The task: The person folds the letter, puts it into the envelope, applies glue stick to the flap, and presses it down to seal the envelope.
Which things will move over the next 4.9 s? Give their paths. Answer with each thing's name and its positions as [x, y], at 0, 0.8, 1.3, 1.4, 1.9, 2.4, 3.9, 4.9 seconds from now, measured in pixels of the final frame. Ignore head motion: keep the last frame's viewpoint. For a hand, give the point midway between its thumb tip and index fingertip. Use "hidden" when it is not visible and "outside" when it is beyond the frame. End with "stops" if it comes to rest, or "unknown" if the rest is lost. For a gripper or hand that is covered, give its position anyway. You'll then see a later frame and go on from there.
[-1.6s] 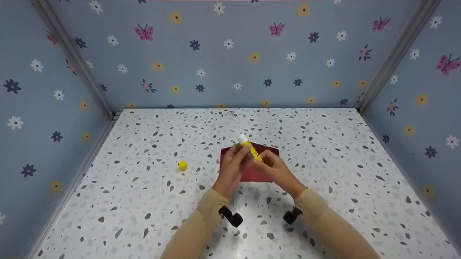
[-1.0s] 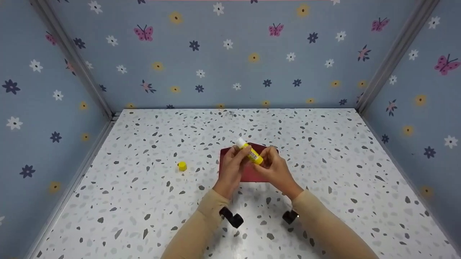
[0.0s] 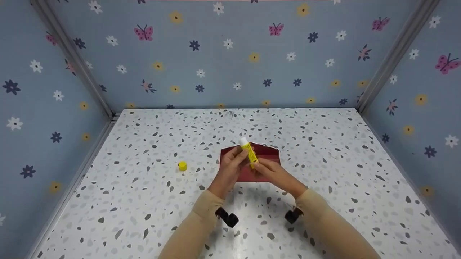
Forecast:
yellow glue stick: [249, 153] [248, 157] [247, 157] [248, 157] [248, 157] [250, 157] [254, 162] [254, 162]
left hand: [244, 144] [245, 148] [244, 147] [244, 147] [243, 148] [247, 150] [210, 153] [181, 163]

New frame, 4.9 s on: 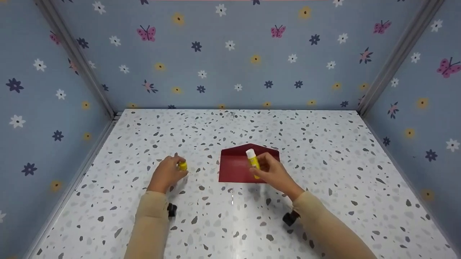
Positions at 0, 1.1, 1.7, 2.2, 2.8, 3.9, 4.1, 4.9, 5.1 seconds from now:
yellow glue stick: [254, 163] [255, 164] [253, 164] [249, 167] stops
yellow glue stick cap: [183, 166] [186, 164] [218, 159] [231, 158] [234, 158] [239, 162] [239, 163] [245, 160] [247, 159]
left hand: [181, 163] [185, 160] [213, 154] [227, 153] [230, 153] [234, 157] [234, 158] [238, 156] [239, 155]
right hand: [247, 163] [248, 163] [245, 164] [242, 166] stops

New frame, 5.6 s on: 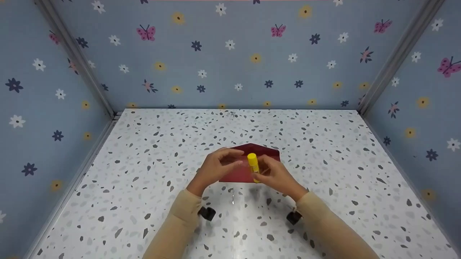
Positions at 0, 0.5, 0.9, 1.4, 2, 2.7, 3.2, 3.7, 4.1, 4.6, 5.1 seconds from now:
yellow glue stick: [254, 168] [278, 162] [297, 159] [315, 157] stops
yellow glue stick cap: [252, 157] [278, 152] [300, 149] [319, 149] stops
left hand: [236, 155] [223, 159] [217, 160] [210, 159] [207, 157] [211, 147] [216, 142] [225, 140] [227, 145] [232, 154] [231, 156]
right hand: [247, 167] [269, 160] [289, 155] [307, 153] [310, 151] [312, 139] [301, 134] [279, 141] [265, 150] [257, 154] [256, 154]

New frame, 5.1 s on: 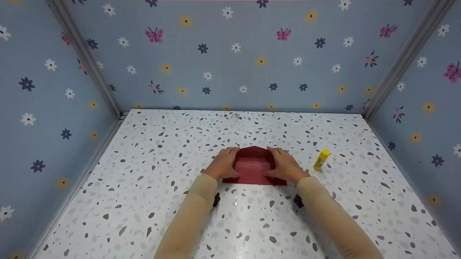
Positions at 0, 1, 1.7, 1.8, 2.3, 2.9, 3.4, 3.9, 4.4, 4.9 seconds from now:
left hand: [235, 158] [240, 166] [244, 168] [243, 169] [243, 168] [244, 167] [243, 168] [241, 169] [236, 167] [233, 167]
right hand: [260, 156] [255, 167] [254, 168] [253, 168] [256, 169] [257, 168] [259, 167] [267, 168] stops

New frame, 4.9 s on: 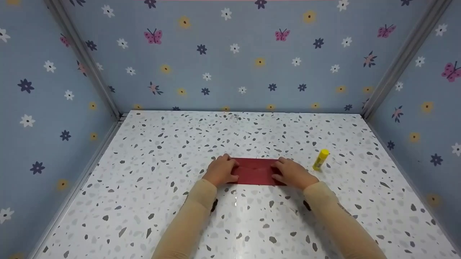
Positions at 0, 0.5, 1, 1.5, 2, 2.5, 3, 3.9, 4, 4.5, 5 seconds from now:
right hand: [266, 168] [266, 168] [262, 168] [259, 168] [260, 167] [265, 165] [269, 164] [260, 166] [257, 167] stops

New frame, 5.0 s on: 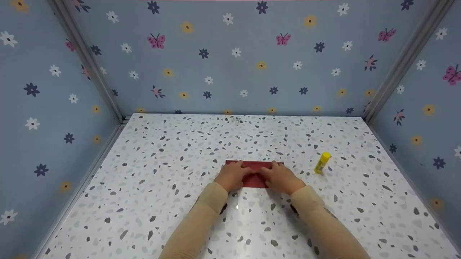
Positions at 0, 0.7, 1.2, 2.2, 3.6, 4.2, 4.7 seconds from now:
dark red envelope: [255, 174] [255, 174] [255, 174] [254, 174] [254, 165] [254, 156] [253, 149]
left hand: [244, 172] [242, 172] [234, 170] [231, 177] [236, 180] [237, 168] [236, 161]
right hand: [260, 173] [260, 173] [267, 171] [267, 175] [266, 181] [260, 171] [257, 163]

